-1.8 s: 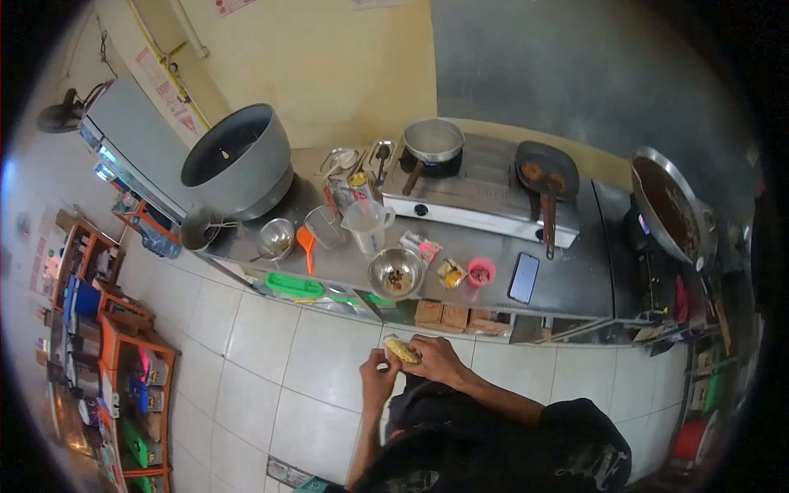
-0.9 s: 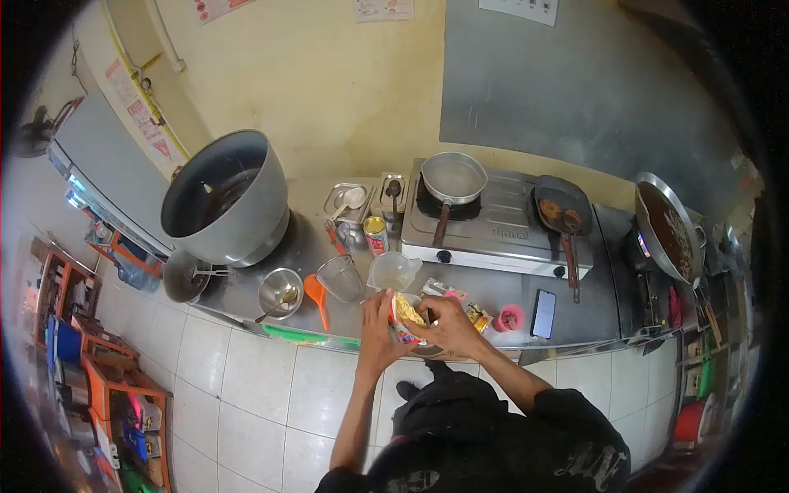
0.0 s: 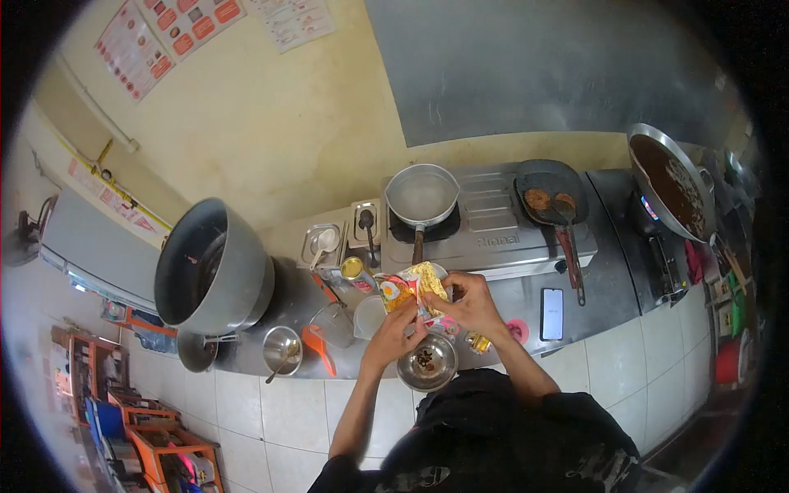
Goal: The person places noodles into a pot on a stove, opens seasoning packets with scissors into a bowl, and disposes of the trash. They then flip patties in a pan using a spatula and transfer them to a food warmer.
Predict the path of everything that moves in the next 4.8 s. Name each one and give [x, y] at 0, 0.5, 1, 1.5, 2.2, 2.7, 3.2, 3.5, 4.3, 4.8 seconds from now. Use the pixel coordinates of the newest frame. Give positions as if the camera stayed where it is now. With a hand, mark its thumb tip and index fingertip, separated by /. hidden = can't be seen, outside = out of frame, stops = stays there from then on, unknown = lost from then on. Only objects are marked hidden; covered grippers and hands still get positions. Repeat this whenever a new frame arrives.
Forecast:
yellow instant noodle block: [428, 280] [435, 221] [425, 187] [433, 162] [417, 197] stops
colorful instant noodle packet: [402, 292] [419, 226] [418, 194] [363, 192] [351, 386] [357, 361] [365, 359] [365, 362] stops
colorful instant noodle packet: [439, 321] [439, 321] [439, 321] [439, 321] [439, 321] [439, 321] [432, 310] [440, 306] [380, 360] [329, 396]
pink-handled scissors: [450, 321] [450, 321] [450, 321] [450, 321] [448, 318] [465, 301] [475, 299] stops
left hand: [421, 317]/[421, 306] [440, 252]/[433, 259] [436, 196]/[424, 153] [380, 199]/[361, 161] [370, 384]/[337, 363] [376, 380]/[345, 370] [381, 369]/[372, 352] [377, 371]/[364, 361] [361, 363]/[360, 354] [325, 402]/[313, 396]
right hand: [432, 293]/[442, 293] [443, 222]/[457, 226] [440, 178]/[446, 182] [451, 146]/[457, 154] [447, 315]/[453, 303] [461, 310]/[467, 292] [439, 324]/[438, 301] [443, 321]/[446, 293] [383, 373]/[380, 335] [327, 400]/[325, 390]

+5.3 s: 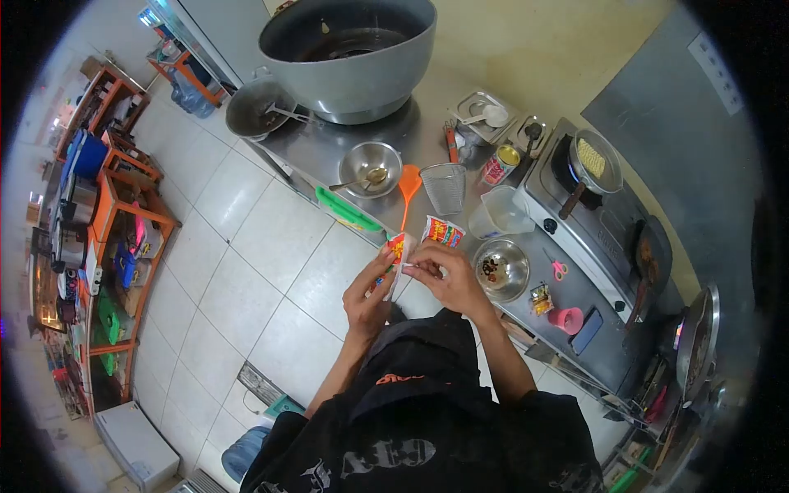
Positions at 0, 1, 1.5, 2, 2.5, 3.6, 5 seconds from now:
colorful instant noodle packet: [396, 261] [514, 329] [579, 287] [596, 260] [587, 254] [563, 265] [566, 255]
pink-handled scissors: [557, 267] [557, 267] [557, 267] [557, 267] [557, 267] [557, 267] [608, 261]
left hand: [395, 276]/[397, 266] [483, 321]/[505, 323] [588, 278]/[577, 274] [597, 274]/[598, 261] [588, 244]/[583, 245] [562, 248]/[554, 246] [569, 275]/[584, 226]
right hand: [408, 276]/[413, 271] [553, 347]/[556, 338] [599, 298]/[605, 289] [619, 267]/[622, 262] [611, 264]/[610, 262] [600, 261]/[590, 250] [615, 272]/[617, 260]

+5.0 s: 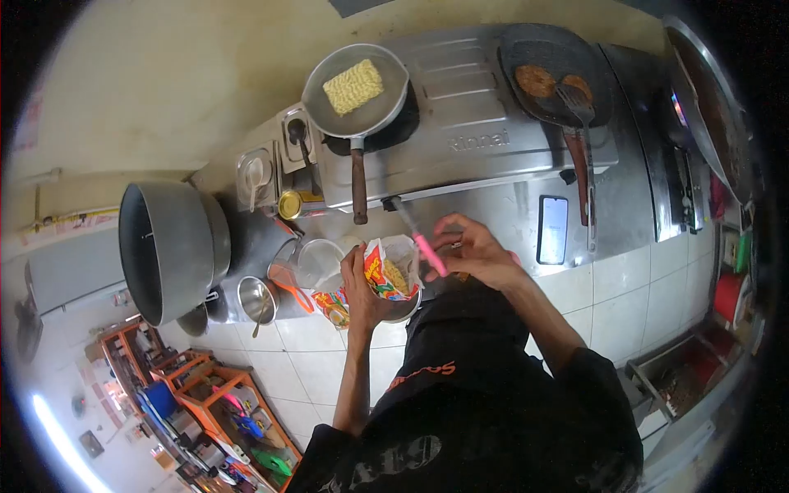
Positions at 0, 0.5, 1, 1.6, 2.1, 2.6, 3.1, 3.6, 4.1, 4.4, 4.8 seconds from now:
yellow instant noodle block: [394, 275] [375, 282] [394, 270] [405, 206] [299, 45] [331, 78] [339, 102] [350, 90] [358, 104] [348, 108] [361, 103]
colorful instant noodle packet: [390, 270] [372, 281] [376, 272] [407, 207] [293, 97] [249, 143] [227, 192] [234, 256] [230, 288] [234, 320] [238, 330]
pink-handled scissors: [427, 250] [414, 283] [383, 271] [403, 194] outside [364, 55] [360, 84] [332, 162] [348, 119] [357, 97] [366, 78]
left hand: [409, 288]/[361, 243] [392, 286]/[338, 249] [392, 284]/[350, 254] [432, 231]/[365, 186] [319, 130]/[258, 91] [283, 154]/[231, 149] [261, 201]/[209, 199] [263, 257]/[220, 267] [259, 284]/[219, 302] [260, 317]/[226, 333] [262, 326]/[230, 342]
right hand: [440, 265]/[439, 235] [408, 293]/[417, 261] [398, 282]/[411, 252] [420, 217]/[414, 174] [305, 13]/outside [358, 62]/[358, 37] [378, 73]/[357, 65] [348, 163]/[349, 146] [375, 72]/[375, 69] [341, 62]/[340, 58] [364, 69]/[364, 61]

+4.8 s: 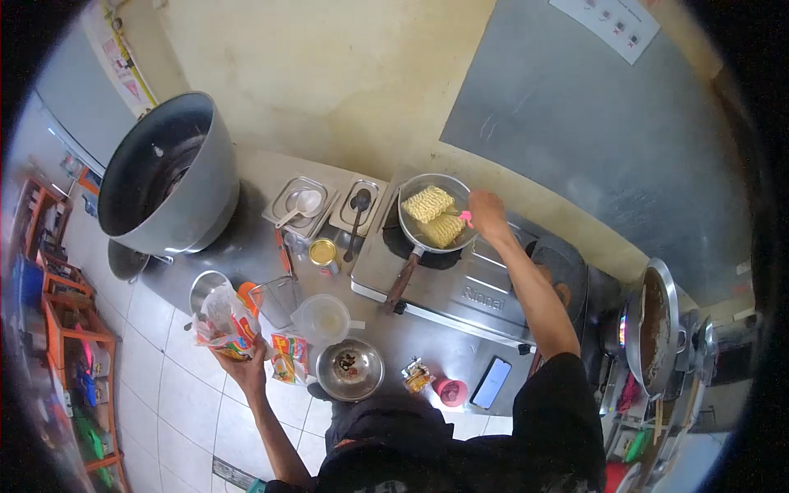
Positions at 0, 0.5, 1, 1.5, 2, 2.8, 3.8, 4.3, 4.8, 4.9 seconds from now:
colorful instant noodle packet: [227, 324] [238, 321] [238, 328] [243, 329] [246, 334] [246, 340] [246, 347] [220, 352] [191, 351] [193, 350]
pink-handled scissors: [465, 217] hidden hidden hidden hidden hidden hidden [420, 352] [413, 351] [413, 354]
left hand: [259, 337]/[207, 327] [272, 337]/[220, 324] [269, 343]/[217, 333] [275, 346]/[224, 333] [275, 351]/[226, 340] [276, 357]/[227, 344] [277, 362]/[227, 348] [253, 365]/[215, 355] [215, 363]/[178, 339] [213, 365]/[177, 340]
right hand: [471, 212]/[473, 206] [449, 179]/[451, 179] [456, 187]/[458, 187] [455, 187]/[455, 185] [448, 192]/[448, 190] [457, 218]/[460, 208] [456, 194]/[455, 193] [421, 361]/[430, 355] [412, 356]/[422, 357] [413, 361]/[421, 361]

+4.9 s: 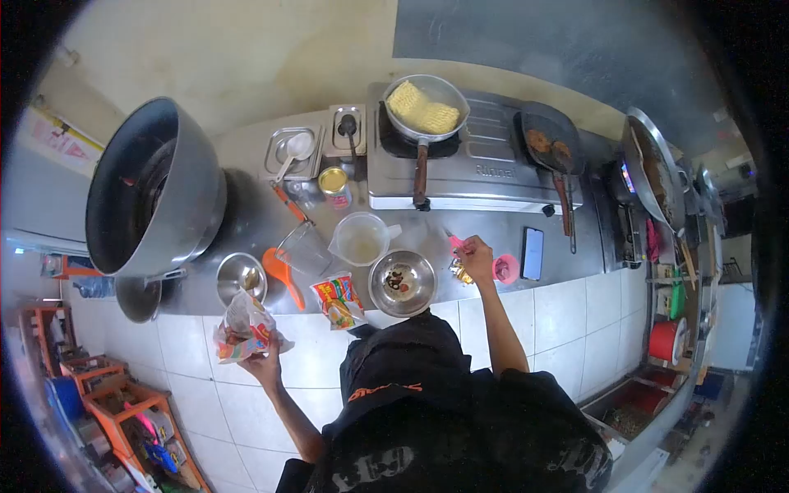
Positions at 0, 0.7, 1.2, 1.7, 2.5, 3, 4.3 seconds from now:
colorful instant noodle packet: [247, 329] [303, 290] [326, 294] [364, 290] [344, 289] [379, 282] [338, 274]
pink-handled scissors: [455, 243] [452, 240] [459, 233] [490, 188] [499, 142] [510, 146] hidden
left hand: [273, 332]/[226, 329] [335, 299]/[286, 287] [356, 295]/[304, 295] [397, 297]/[385, 290] [375, 293]/[337, 285] [410, 291]/[375, 280] [356, 278]/[345, 277]
right hand: [459, 250]/[466, 247] [458, 247]/[463, 238] [466, 239]/[470, 224] [492, 194]/[496, 179] [491, 138]/[496, 130] [507, 134]/[506, 134] [428, 96]/[432, 96]

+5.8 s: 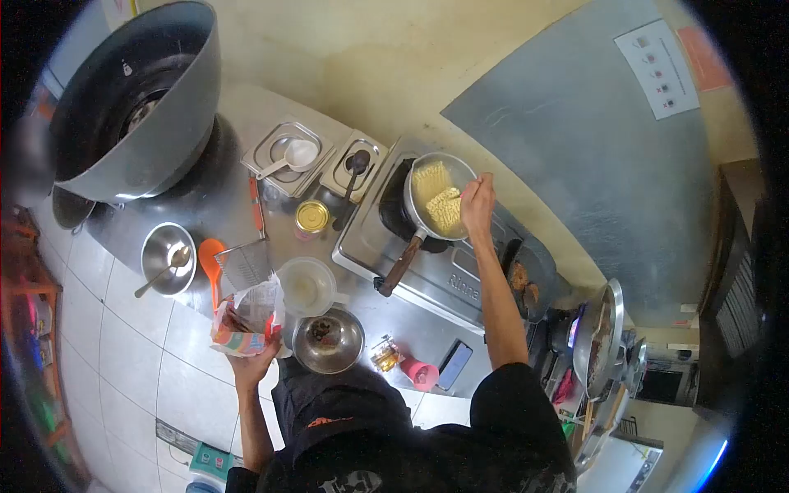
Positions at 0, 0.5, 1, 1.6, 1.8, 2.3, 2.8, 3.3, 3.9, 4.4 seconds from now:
colorful instant noodle packet: [249, 319] [253, 345] [272, 351] [222, 409] [218, 397] [282, 410] [298, 415] [262, 334] [266, 329] [267, 336]
pink-handled scissors: hidden [507, 292] [390, 337] [389, 339] [373, 391] [291, 438] [312, 422] [431, 366] [419, 326] [420, 323]
seasoning sachets: hidden hidden hidden hidden hidden hidden hidden [415, 346] [394, 315] [394, 315]
left hand: [273, 334]/[246, 313] [283, 361]/[246, 335] [289, 372]/[271, 347] [229, 403]/[198, 367] [234, 397]/[203, 357] [285, 419]/[277, 376] [294, 419]/[309, 389] [267, 355]/[248, 323] [282, 344]/[248, 321] [285, 359]/[241, 334]
right hand: [479, 179]/[479, 181] [516, 287]/[518, 285] [391, 342]/[399, 339] [386, 346]/[392, 344] [372, 388]/[381, 387] [295, 445]/[325, 434] [312, 431]/[332, 419] [426, 366]/[442, 365] [420, 332]/[428, 327] [395, 349]/[396, 343]

